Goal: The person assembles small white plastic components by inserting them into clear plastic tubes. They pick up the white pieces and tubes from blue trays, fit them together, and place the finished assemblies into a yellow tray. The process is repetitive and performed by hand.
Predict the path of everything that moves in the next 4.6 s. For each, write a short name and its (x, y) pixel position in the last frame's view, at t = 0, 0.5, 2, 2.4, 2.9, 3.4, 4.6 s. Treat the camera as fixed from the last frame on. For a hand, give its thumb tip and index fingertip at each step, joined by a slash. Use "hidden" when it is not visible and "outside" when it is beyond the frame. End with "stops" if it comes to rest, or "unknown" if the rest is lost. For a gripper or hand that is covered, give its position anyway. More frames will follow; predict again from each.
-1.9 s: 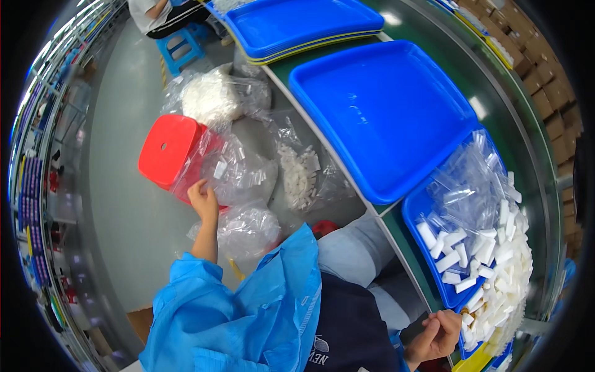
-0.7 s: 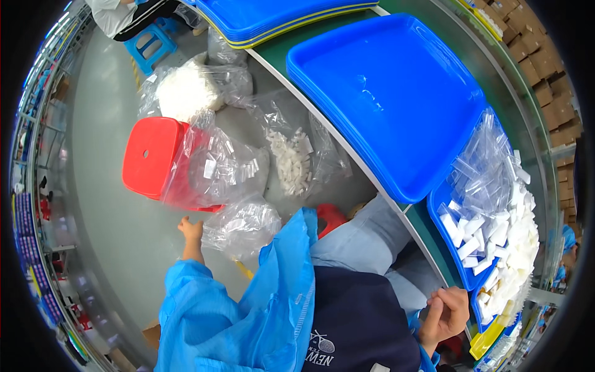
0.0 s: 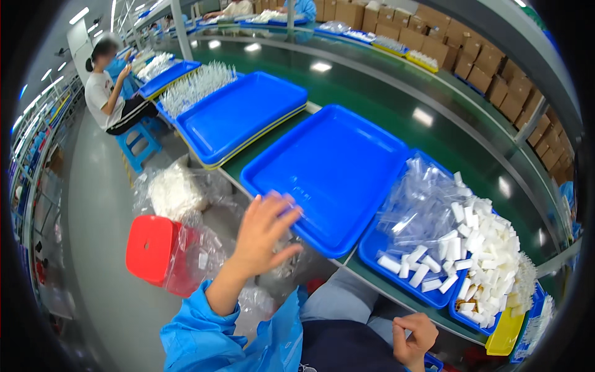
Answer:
empty blue tray: (327, 175) (320, 169) (245, 107) (269, 97) stops
left hand: (292, 244)/(292, 211) (300, 240)/(277, 214) (210, 128)/(206, 122) (350, 203)/(358, 188) (409, 267)/(428, 259) (406, 278)/(422, 270) unknown
right hand: (398, 325)/(398, 322) (413, 323)/(416, 319) (405, 313)/(408, 309) (413, 321)/(417, 316) (449, 327)/(455, 325) unknown

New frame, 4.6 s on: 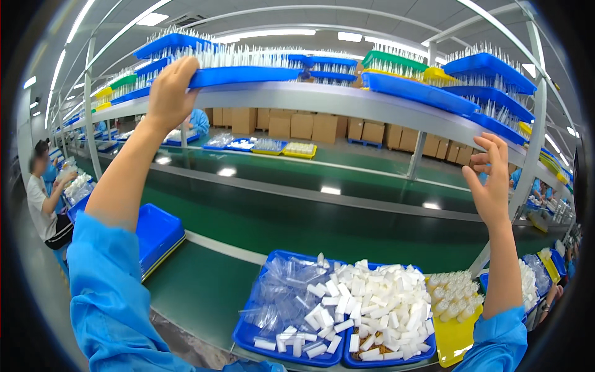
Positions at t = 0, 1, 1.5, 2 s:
blue tray of pronged parts: (232, 71) (177, 272) (206, 285) (218, 288)
left hand: (196, 85)/(195, 71) (172, 324)/(170, 327) (217, 345)/(211, 338) (225, 347)/(219, 342)
right hand: (470, 170)/(477, 141) (416, 324)/(422, 311) (409, 328)/(411, 322) (383, 341)/(386, 341)

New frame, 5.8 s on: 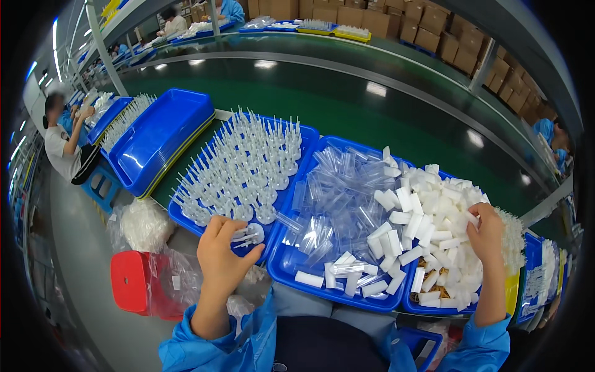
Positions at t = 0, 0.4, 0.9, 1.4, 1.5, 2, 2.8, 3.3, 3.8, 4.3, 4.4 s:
white pronged plastic holder: (247, 234) (250, 234) (237, 232) (364, 277) (367, 280) (372, 286) (379, 298) (366, 287) (343, 286) (412, 281) (435, 267)
white foam wedge: (471, 219) (495, 238) (451, 283) (411, 288) (408, 290) (401, 292) (389, 300) (370, 291) (344, 297) (422, 284) (452, 266)
left hand: (253, 245)/(243, 225) (256, 250)/(244, 220) (251, 248)/(239, 216) (349, 294)/(354, 266) (352, 299)/(357, 269) (357, 304)/(366, 271) (370, 314)/(380, 280) (358, 307)/(356, 268) (335, 314)/(323, 283) (381, 323)/(403, 326) (392, 331)/(420, 351)
right hand: (473, 224)/(475, 214) (494, 243)/(497, 236) (457, 289)/(462, 283) (416, 297)/(424, 284) (413, 297)/(420, 284) (404, 301)/(413, 289) (392, 308)/(400, 295) (447, 311)/(470, 295) (452, 257)/(454, 245) (454, 247)/(458, 241) (457, 249)/(462, 244)

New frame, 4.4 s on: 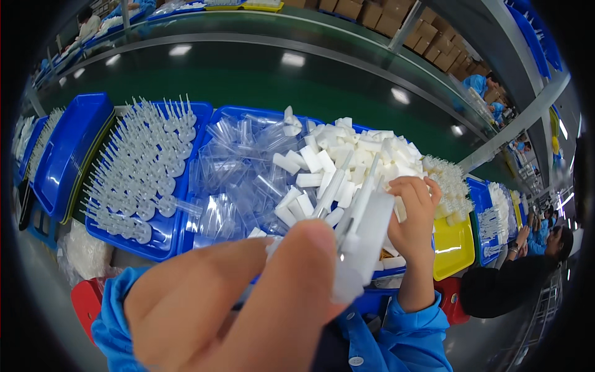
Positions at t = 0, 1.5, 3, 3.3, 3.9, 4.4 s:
white pronged plastic holder: (342, 240) (195, 241) (308, 266) (306, 263) (291, 252) (298, 256)
white foam wedge: (369, 234) (200, 245) hidden hidden hidden hidden
white foam wedge: (400, 208) (434, 249) (319, 266) (308, 266) (299, 260) (305, 266)
white foam wedge: hidden hidden hidden hidden (392, 207) (338, 255)
left hand: (314, 322)/outside (202, 264)/(166, 244) (293, 279)/(297, 252) (287, 274)/(295, 250) (283, 272)/(273, 232) (289, 276)/(281, 240)
right hand: (389, 203)/(393, 197) (424, 252)/(434, 250) (324, 272)/(327, 254) (321, 272)/(323, 258) (384, 212)/(390, 201) (344, 259)/(346, 248)

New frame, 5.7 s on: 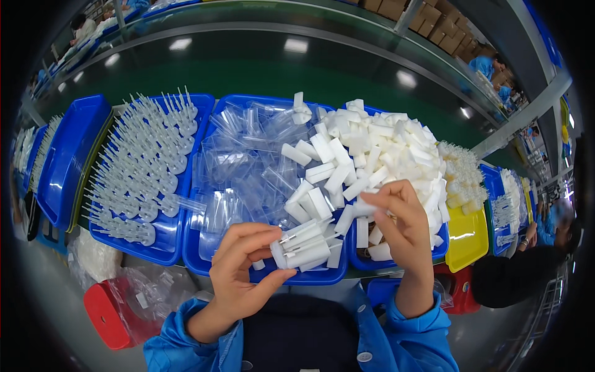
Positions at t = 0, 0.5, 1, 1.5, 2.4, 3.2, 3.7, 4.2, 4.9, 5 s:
white pronged plastic holder: (297, 247) (308, 252) (309, 254) (323, 260) (304, 249) (309, 251) (309, 243) (321, 244) (235, 265) (204, 245)
white foam wedge: (366, 206) (354, 240) (347, 240) (330, 257) (309, 236) (314, 237) (315, 230) (327, 231) hidden hidden
white foam wedge: hidden hidden hidden hidden (373, 192) (352, 252) (358, 238) (334, 249) (241, 271) hidden
left hand: (294, 271)/(280, 233) (302, 274)/(290, 237) (301, 275)/(292, 237) (313, 281)/(311, 243) (299, 274)/(287, 236) (302, 276)/(290, 238) (302, 269)/(291, 226) (312, 272)/(307, 228) (232, 290)/(207, 256) (195, 273)/(174, 236)
right hand: (373, 215)/(371, 203) (367, 240)/(374, 232) (362, 242)/(365, 231) (347, 263)/(350, 255) (372, 206)/(379, 197) (363, 256)/(364, 241) (369, 248)/(368, 230) (351, 257)/(350, 242) (321, 236)/(318, 221) (296, 238)/(291, 222)

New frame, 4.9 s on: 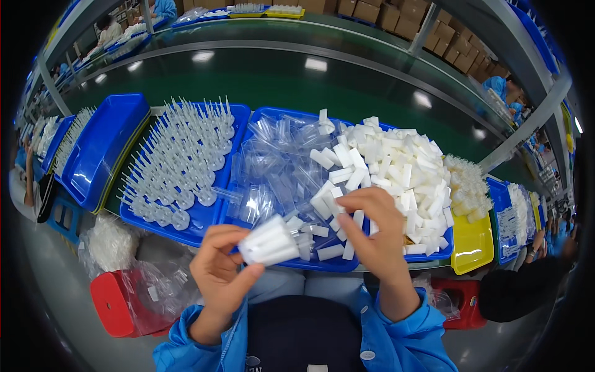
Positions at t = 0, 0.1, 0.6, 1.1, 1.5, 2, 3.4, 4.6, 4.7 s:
white pronged plastic holder: (268, 242) (242, 223) (263, 225) (303, 235) (312, 238) (315, 237) (325, 237) (228, 206) (245, 211)
clear plastic tube: hidden (311, 219) (317, 229) (369, 228) (368, 237) (361, 240) (339, 223) (240, 209) (255, 213)
clear plastic tube: hidden hidden hidden hidden hidden hidden hidden (291, 207) (328, 206)
left hand: (262, 264)/(244, 233) (232, 246)/(216, 215) (255, 241)/(248, 212) (301, 255)/(296, 225) (308, 257)/(306, 229) (313, 257)/(309, 229) (319, 255)/(320, 226) (223, 226)/(212, 196) (241, 232)/(228, 202)
right hand: (340, 223)/(339, 209) (319, 226)/(315, 211) (317, 233)/(319, 218) (367, 236)/(372, 221) (371, 239)/(375, 225) (363, 244)/(369, 229) (316, 254)/(356, 206) (296, 220)/(292, 204) (331, 220)/(337, 201)

